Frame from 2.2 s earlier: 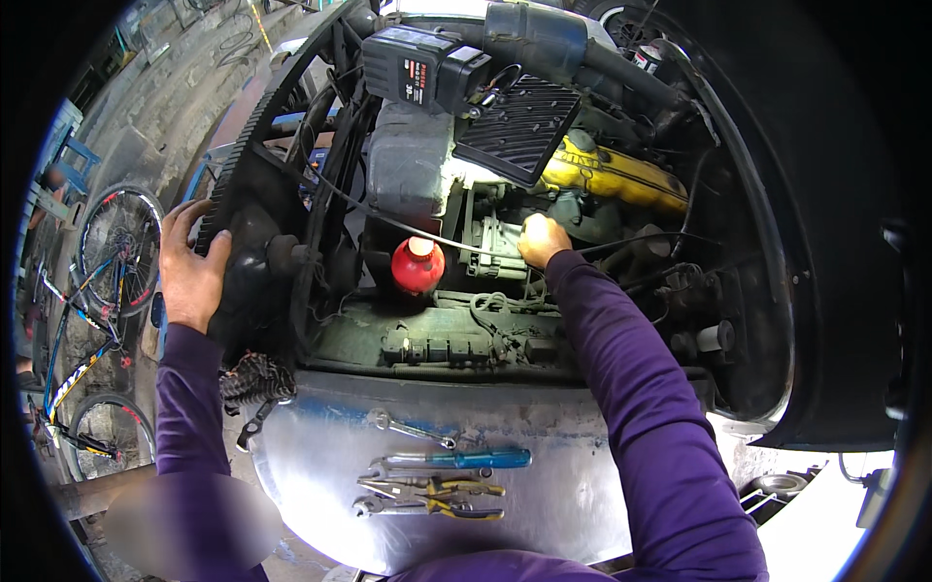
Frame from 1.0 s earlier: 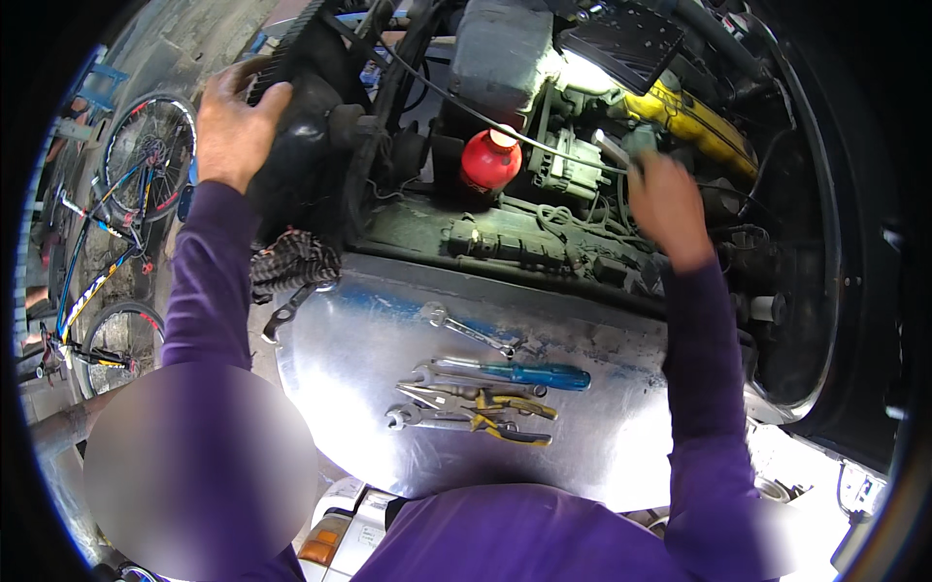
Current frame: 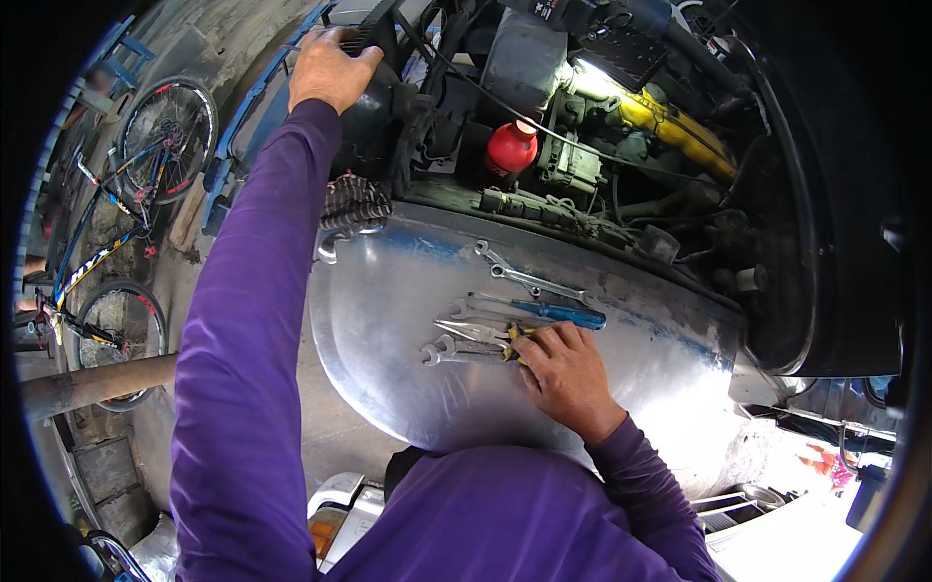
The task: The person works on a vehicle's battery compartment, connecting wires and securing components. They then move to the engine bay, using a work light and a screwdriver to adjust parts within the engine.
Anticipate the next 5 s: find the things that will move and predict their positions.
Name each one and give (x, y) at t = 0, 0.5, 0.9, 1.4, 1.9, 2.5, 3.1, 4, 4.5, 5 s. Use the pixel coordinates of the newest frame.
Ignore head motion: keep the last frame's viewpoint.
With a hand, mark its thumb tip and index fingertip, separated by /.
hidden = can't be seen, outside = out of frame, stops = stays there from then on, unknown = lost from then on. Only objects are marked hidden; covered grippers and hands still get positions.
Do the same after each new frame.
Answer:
yellow-handled long-nose pliers: (505, 339) (507, 310) (507, 299) (514, 296) (512, 297) (625, 327) (605, 318) (621, 330) stops
blue-handled screwdriver: (539, 308) (539, 308) (539, 308) (539, 308) (530, 304) (569, 335) (613, 311) (653, 318) stops
large silver combination wrench: (492, 314) (492, 314) (492, 314) (492, 314) (492, 314) (492, 314) (492, 314) (499, 319) (626, 288) (602, 124)
medium silver combination wrench: (473, 358) (473, 358) (473, 358) (467, 376) (475, 384) stops
left hand: (373, 48)/(347, 30) (373, 48)/(347, 29) (372, 48)/(346, 30) (370, 49)/(348, 32) (370, 50)/(348, 35) (369, 50)/(348, 35) (361, 55)/(347, 41) (361, 53)/(345, 40) (345, 63)/(334, 47) (327, 70)/(319, 46)
right hand: (527, 368)/(520, 342) (535, 326)/(530, 306) (547, 316)/(540, 289) (506, 398)/(505, 382) (538, 326)/(542, 280) (625, 356)/(641, 333) (602, 342)/(613, 320) (525, 345)/(534, 333) (612, 258)/(602, 262) (583, 132)/(582, 145)

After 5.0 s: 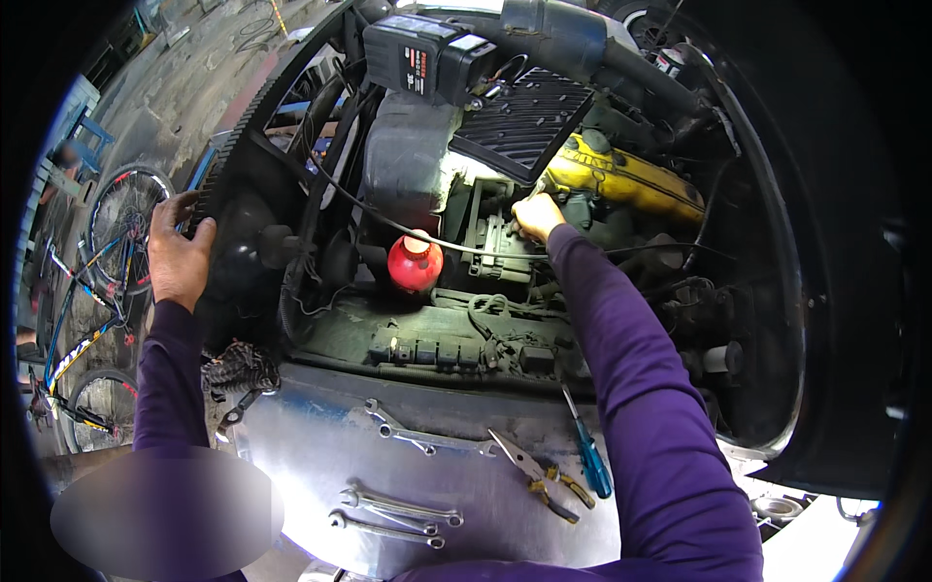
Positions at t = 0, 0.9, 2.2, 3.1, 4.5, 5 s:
large silver combination wrench: (533, 195) (526, 194) (508, 186) hidden (512, 248) (596, 305)
left hand: (202, 221)/(191, 193) (201, 222)/(189, 194) (208, 220)/(194, 190) (205, 220)/(188, 191) (198, 224)/(184, 194) (277, 266)/(269, 225)
right hand: (515, 206)/(516, 221) (505, 200)/(507, 207) (505, 187)/(504, 193) (512, 224)/(514, 231) (509, 250)/(506, 242) (580, 302)/(569, 299)

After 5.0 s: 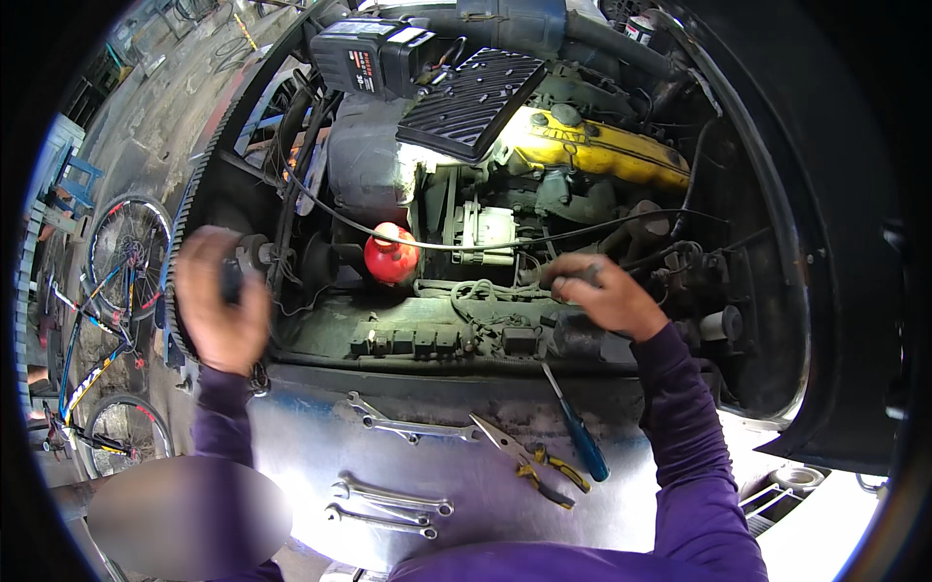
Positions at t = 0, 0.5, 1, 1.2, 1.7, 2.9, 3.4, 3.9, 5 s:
short silver combination wrench: (382, 418) (382, 418) (370, 421) (390, 445) (396, 449) stops
slim silver combination wrench: (422, 428) (422, 428) (450, 441) (472, 469) (454, 481) stops
large silver combination wrench: (574, 279) hidden hidden hidden (493, 257) hidden hidden (495, 248) hidden
left hand: (251, 273)/(238, 236) (419, 271)/(411, 253) (447, 459)/(448, 436) (471, 479)/(471, 460) (391, 198)/(391, 183) (385, 199)/(380, 180) (382, 197)/(376, 180) (375, 194)/(368, 177) (397, 198)/(392, 182)
right hand: (556, 277)/(547, 276) (499, 224)/(495, 218) (490, 186)/(489, 195) (485, 198)/(489, 204) (481, 260)/(472, 234) (482, 223)/(484, 218) (483, 218)/(486, 220) (481, 237)/(482, 230) (472, 227)/(478, 228)

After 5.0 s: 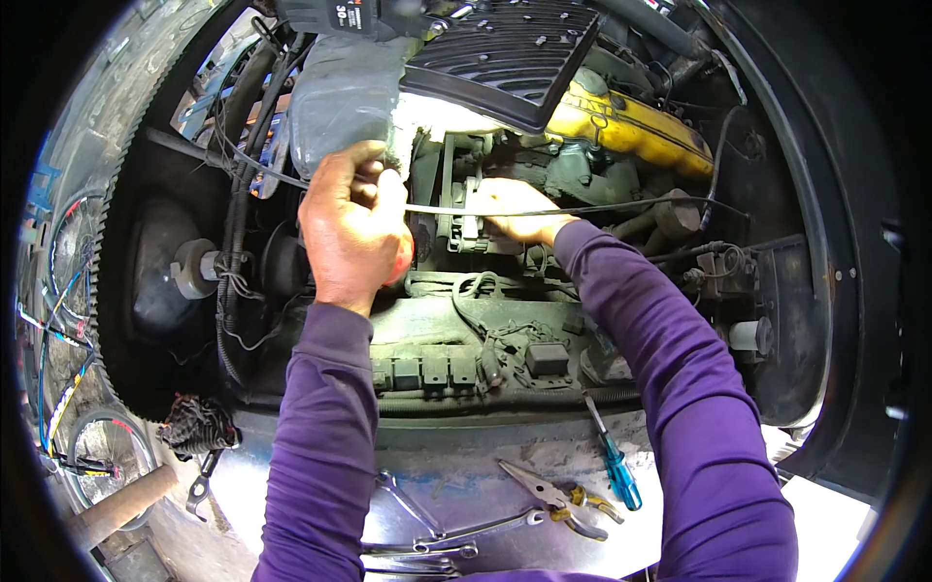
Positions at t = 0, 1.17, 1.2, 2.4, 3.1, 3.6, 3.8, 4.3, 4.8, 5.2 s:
large silver combination wrench: hidden (527, 183) (528, 180) hidden hidden (520, 152) (519, 166) (516, 203) (512, 240) (521, 150)
left hand: (389, 177)/(382, 154) (393, 185)/(386, 162) (397, 186)/(391, 163) (405, 187)/(398, 162) (399, 184)/(394, 160) (415, 186)/(411, 161) (401, 182)/(397, 160) (413, 185)/(405, 161) (410, 180)/(405, 158) (424, 186)/(416, 163)
right hand: (474, 208)/(480, 209) (493, 183)/(492, 198) (495, 177)/(492, 192) (487, 176)/(492, 191) (486, 209)/(488, 207) (487, 161)/(495, 178) (485, 206)/(489, 201) (491, 197)/(496, 197) (488, 221)/(478, 214) (493, 165)/(496, 171)

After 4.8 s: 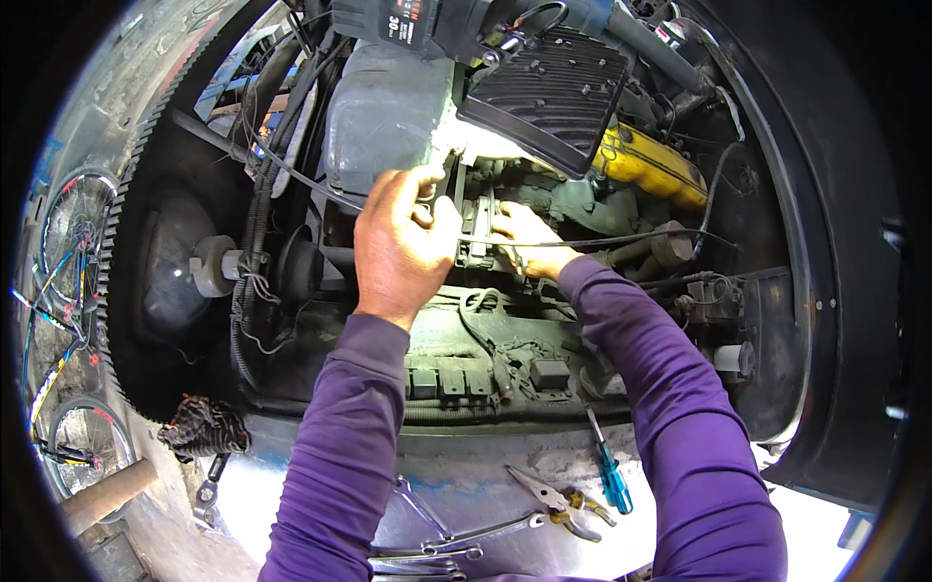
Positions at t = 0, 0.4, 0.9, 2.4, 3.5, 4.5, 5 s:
large silver combination wrench: (515, 259) (531, 173) (521, 258) (508, 269) (525, 493) (541, 478) (541, 478)
left hand: (439, 198)/(437, 177) (454, 206)/(448, 183) (445, 202)/(438, 179) (423, 226)/(424, 200) (399, 219)/(397, 196) (417, 228)/(420, 202) (420, 226)/(417, 201)
right hand: (494, 239)/(485, 232) (503, 186)/(505, 191) (494, 231)/(493, 229) (493, 235)/(492, 227) (551, 508)/(553, 500) (548, 281)/(548, 280) (545, 295)/(539, 291)

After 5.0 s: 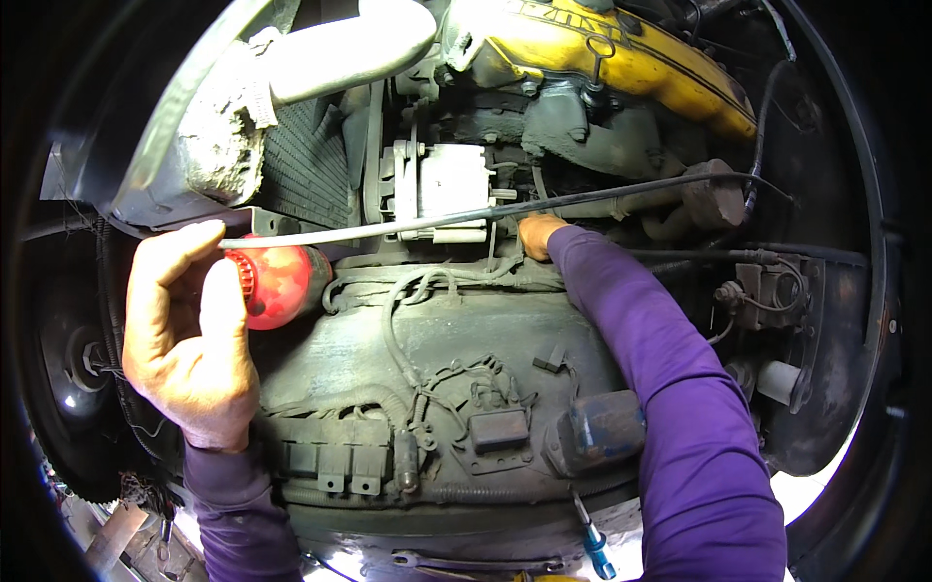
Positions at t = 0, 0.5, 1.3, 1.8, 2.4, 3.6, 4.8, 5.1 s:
blue-handled screwdriver: (591, 535) (591, 535) (591, 535) (591, 535) (591, 535) (591, 535) (592, 544) (573, 568)
left hand: (224, 261)/(208, 225) (217, 262)/(204, 222) (226, 264)/(215, 225) (234, 264)/(224, 227) (235, 265)/(222, 229) (238, 260)/(226, 225) (291, 224)/(281, 185) (291, 220)/(283, 182)
right hand: (541, 246)/(534, 241) (531, 246)/(532, 246) (525, 232)/(524, 231) (534, 237)/(531, 237) (542, 243)/(534, 243) (527, 237)/(528, 236) (591, 526)/(610, 501) (584, 557)/(596, 536)

